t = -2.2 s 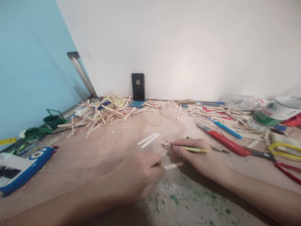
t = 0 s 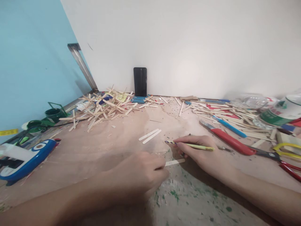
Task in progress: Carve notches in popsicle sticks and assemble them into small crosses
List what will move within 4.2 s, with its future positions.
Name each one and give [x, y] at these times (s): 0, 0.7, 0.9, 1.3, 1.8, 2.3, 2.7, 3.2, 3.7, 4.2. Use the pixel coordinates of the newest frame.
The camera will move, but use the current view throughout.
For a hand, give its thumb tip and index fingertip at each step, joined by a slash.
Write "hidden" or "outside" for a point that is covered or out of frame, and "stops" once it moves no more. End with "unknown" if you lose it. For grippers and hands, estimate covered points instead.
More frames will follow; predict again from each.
yellow patterned pencil: [190, 146] [192, 145] [193, 143] [191, 142] [180, 127] [176, 126] stops
brown pen-shaped carving tool: [220, 148] [220, 148] [220, 148] [220, 148] [220, 148] [201, 141] [216, 144] [242, 150] [246, 150] [237, 158]
wooden popsicle stick: [152, 136] [152, 136] [152, 136] [152, 136] [152, 136] [153, 139] [154, 140] [154, 140] [164, 149] [177, 162]
wooden popsicle stick: [149, 134] [149, 134] [149, 134] [149, 134] [149, 134] [153, 135] [156, 139] stops
left hand: [162, 174]/[158, 181] [160, 175]/[159, 182] [161, 175]/[159, 182] [161, 174]/[161, 179] [149, 138]/[149, 142] [146, 147]/[143, 140] [147, 138]/[147, 130] [149, 141]/[149, 134] [169, 149]/[167, 150] [177, 173]/[179, 179]
right hand: [177, 143]/[173, 146] [178, 143]/[176, 148] [178, 141]/[175, 145] [175, 139]/[171, 139] [182, 137]/[179, 117] [208, 150]/[207, 143] [214, 149]/[213, 138] [216, 142]/[211, 142] [216, 147]/[213, 155] [207, 157]/[210, 170]

